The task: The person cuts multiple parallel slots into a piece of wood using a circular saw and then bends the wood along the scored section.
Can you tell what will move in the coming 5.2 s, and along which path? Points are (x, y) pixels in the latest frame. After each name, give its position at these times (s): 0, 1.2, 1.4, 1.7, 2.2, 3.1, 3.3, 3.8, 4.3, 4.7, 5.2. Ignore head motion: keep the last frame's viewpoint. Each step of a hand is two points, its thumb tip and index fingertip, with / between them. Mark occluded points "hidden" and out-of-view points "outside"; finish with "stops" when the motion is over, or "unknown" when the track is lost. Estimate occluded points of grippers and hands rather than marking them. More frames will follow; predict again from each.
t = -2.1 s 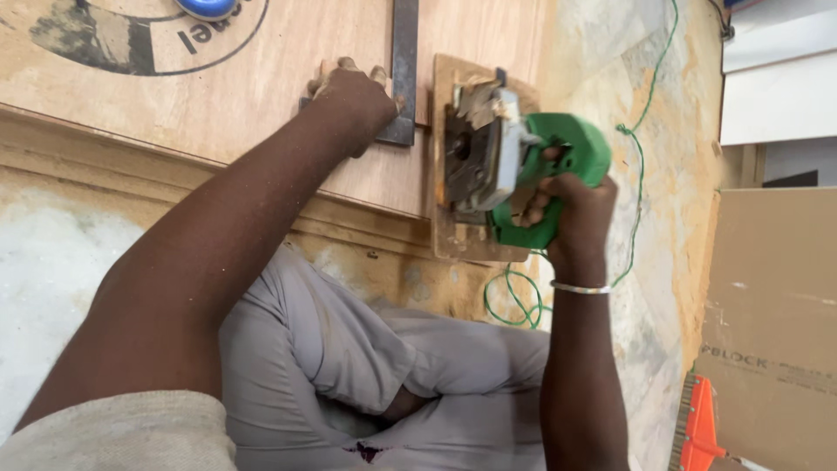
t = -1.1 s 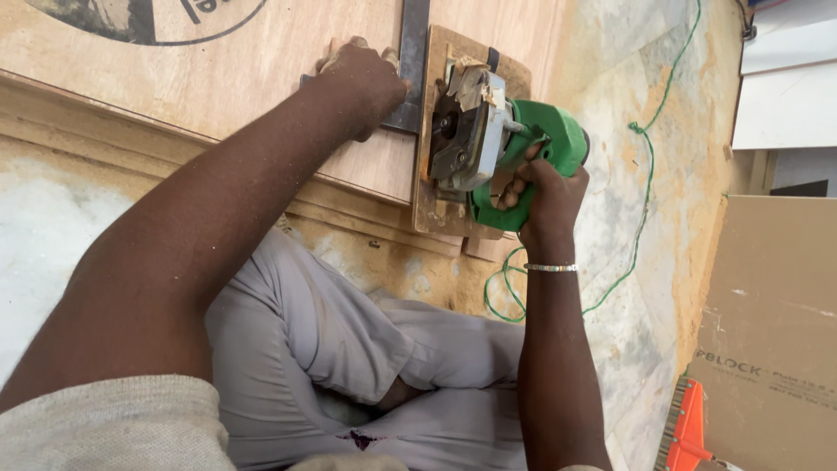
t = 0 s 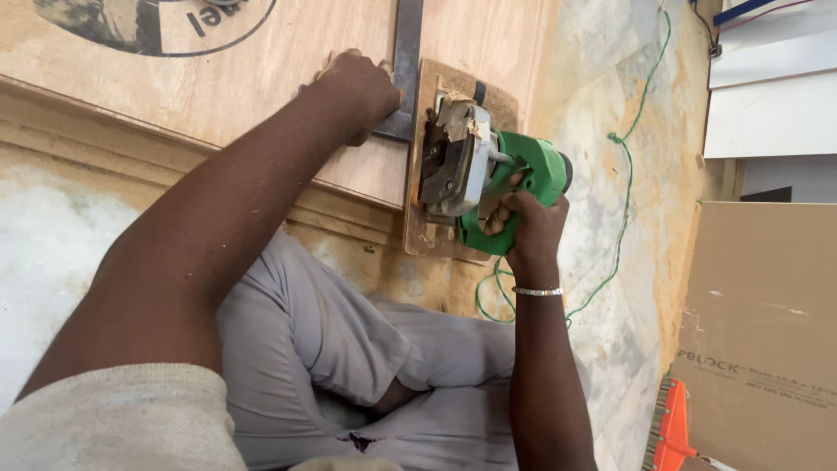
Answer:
green circular saw: (480, 167) (578, 152) (596, 243) (584, 259) (585, 264) (602, 252) stops
slotted plywood strip: hidden (430, 119) (429, 127) (426, 130) (444, 114) (432, 111) (433, 115) (446, 105) (458, 93) (458, 94) (472, 83)
metal try square: (403, 107) (396, 115) (396, 122) (394, 124) (415, 104) (371, 20) stops
left hand: (347, 127)/(371, 111) (346, 130)/(394, 107) (348, 142)/(390, 115) (357, 134)/(392, 111) (366, 126)/(404, 100) (433, 149)/(452, 82) (443, 143)/(448, 98) (459, 141)/(462, 90) (448, 130)/(443, 65) (446, 132)/(438, 66) (451, 117)/(448, 43)
right hand: (511, 199)/(511, 183) (642, 178)/(635, 164) (660, 263)/(655, 264) (608, 298)/(604, 296) (585, 315)/(578, 307) (495, 158)/(495, 115) (497, 158)/(501, 118) (564, 111)/(530, 99) (562, 115)/(541, 98) (507, 110)/(543, 84) (497, 89)/(550, 63)

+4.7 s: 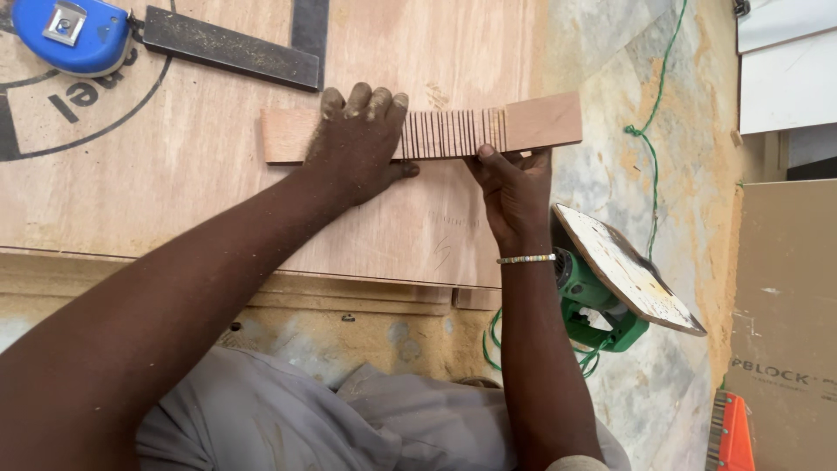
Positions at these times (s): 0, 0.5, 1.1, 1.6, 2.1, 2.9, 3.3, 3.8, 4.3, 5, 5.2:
slotted plywood strip: (421, 135) (435, 124) (428, 148) (429, 151) (433, 151) (427, 153) (428, 152) stops
left hand: (414, 179)/(394, 102) (416, 163)/(400, 77) (416, 187)/(404, 134) (418, 188)/(404, 137) (418, 185)/(413, 126) (415, 187)/(411, 126) (415, 188)/(409, 129) (416, 187)/(411, 130) (417, 190)/(419, 130) (416, 183)/(416, 122) (414, 180)/(419, 123)
right hand: (481, 151)/(523, 110) (465, 133)/(527, 91) (447, 165)/(508, 131) (452, 166)/(510, 132) (469, 159)/(509, 135) (459, 163)/(511, 130) (474, 182)/(498, 126) (461, 186)/(498, 129) (463, 186)/(507, 135) (457, 181)/(484, 133) (457, 180)/(482, 129)

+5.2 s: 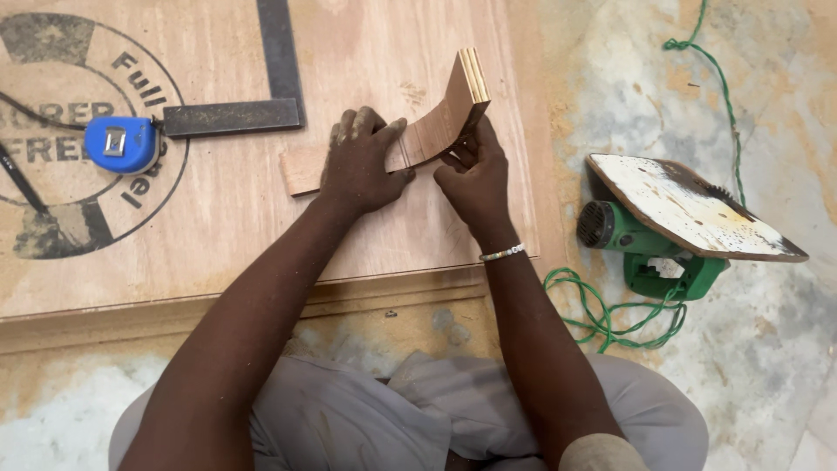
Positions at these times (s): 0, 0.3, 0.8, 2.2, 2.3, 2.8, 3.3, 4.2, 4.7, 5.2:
slotted plywood strip: (415, 143) (413, 146) (410, 144) (411, 144) (413, 143) (443, 151) (435, 167) (407, 184) (389, 160) (386, 155)
left hand: (409, 177)/(400, 124) (395, 179)/(393, 123) (397, 180)/(393, 124) (399, 178)/(393, 121) (401, 177)/(394, 121) (422, 184)/(425, 151) (398, 185)/(412, 221) (381, 156)/(402, 195) (349, 219)/(356, 147) (369, 197)/(357, 184)
right hand: (445, 166)/(456, 111) (445, 170)/(459, 108) (447, 174)/(460, 106) (451, 173)/(470, 103) (448, 167)/(471, 110) (514, 103)/(518, 62) (500, 117)/(499, 89) (487, 126)/(473, 124) (497, 138)/(484, 139) (425, 161)/(431, 135)

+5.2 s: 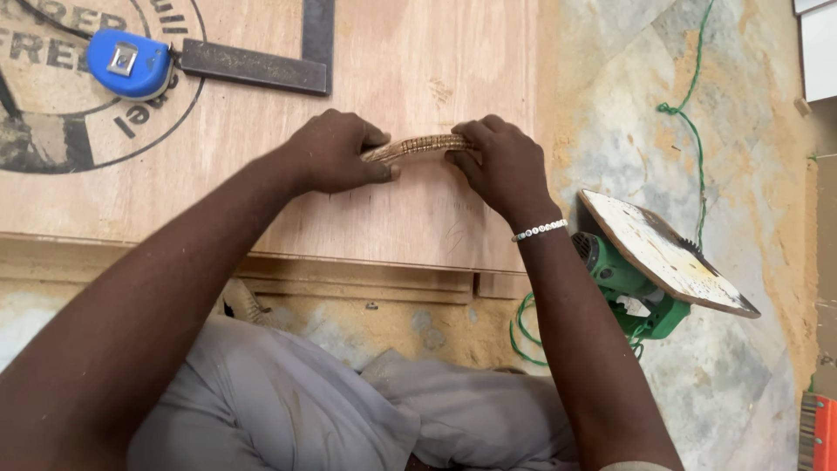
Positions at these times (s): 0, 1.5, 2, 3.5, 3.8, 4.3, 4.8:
slotted plywood strip: (412, 145) (418, 160) (420, 153) (404, 159) (410, 161) (406, 164) (430, 153)
left hand: (390, 182)/(376, 169) (391, 173)/(385, 152) (389, 162)/(380, 147) (390, 170)/(378, 150) (396, 153)/(378, 154) (379, 180)/(385, 157) (392, 161)/(388, 140)
right hand: (448, 158)/(457, 135) (476, 181)/(456, 178) (485, 181)/(449, 166) (472, 192)/(436, 173) (476, 192)/(439, 173) (468, 190)/(431, 175) (463, 231)/(499, 178)

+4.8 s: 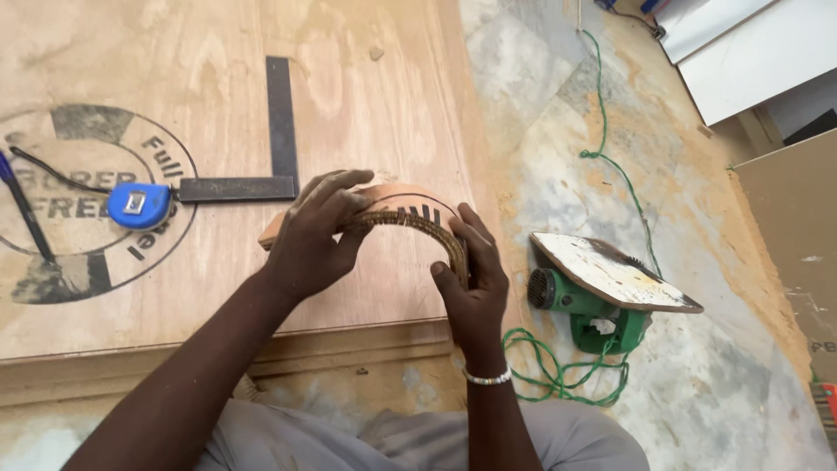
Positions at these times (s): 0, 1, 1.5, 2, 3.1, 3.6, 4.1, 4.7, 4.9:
slotted plywood strip: (399, 209) (408, 228) (400, 216) (391, 216) (375, 231) (377, 227) (374, 224) (364, 228) (365, 227)
left hand: (372, 220)/(366, 205) (393, 224)/(371, 202) (372, 220)/(368, 196) (362, 226)/(356, 207) (351, 244)/(358, 227) (353, 226)/(358, 213) (354, 233)/(362, 220) (347, 239)/(334, 227) (350, 239)/(334, 228)
right hand: (437, 264)/(455, 219) (458, 283)/(515, 227) (461, 284)/(476, 217) (440, 280)/(459, 220) (448, 267)/(438, 241) (438, 275)/(448, 241) (410, 268)/(418, 225) (392, 269)/(399, 232) (387, 266)/(397, 231)

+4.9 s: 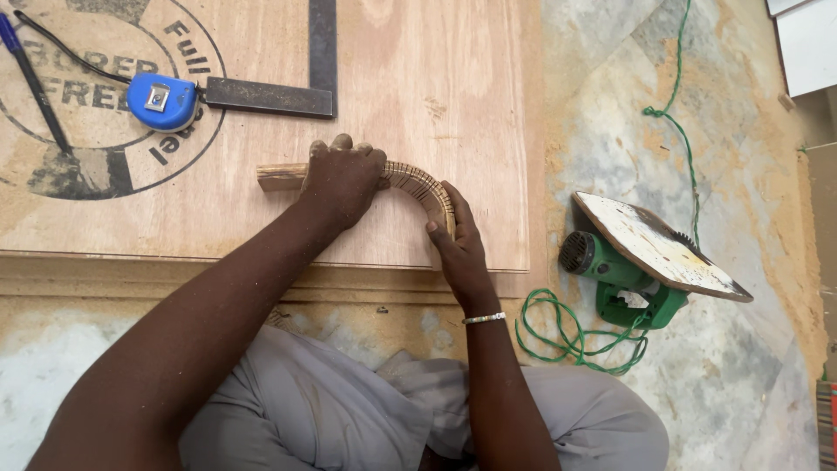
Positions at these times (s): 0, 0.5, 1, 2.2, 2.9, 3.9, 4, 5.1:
left hand: (387, 186)/(371, 172) (387, 184)/(373, 173) (384, 181)/(374, 170) (360, 194)/(352, 180) (362, 188)/(353, 176) stops
right hand: (427, 221)/(440, 184) (417, 225)/(436, 187) (429, 237)/(450, 192) (451, 203)/(438, 180) (408, 227)/(435, 178) (485, 211)/(443, 182) (485, 211)/(442, 183) (464, 211)/(442, 184)

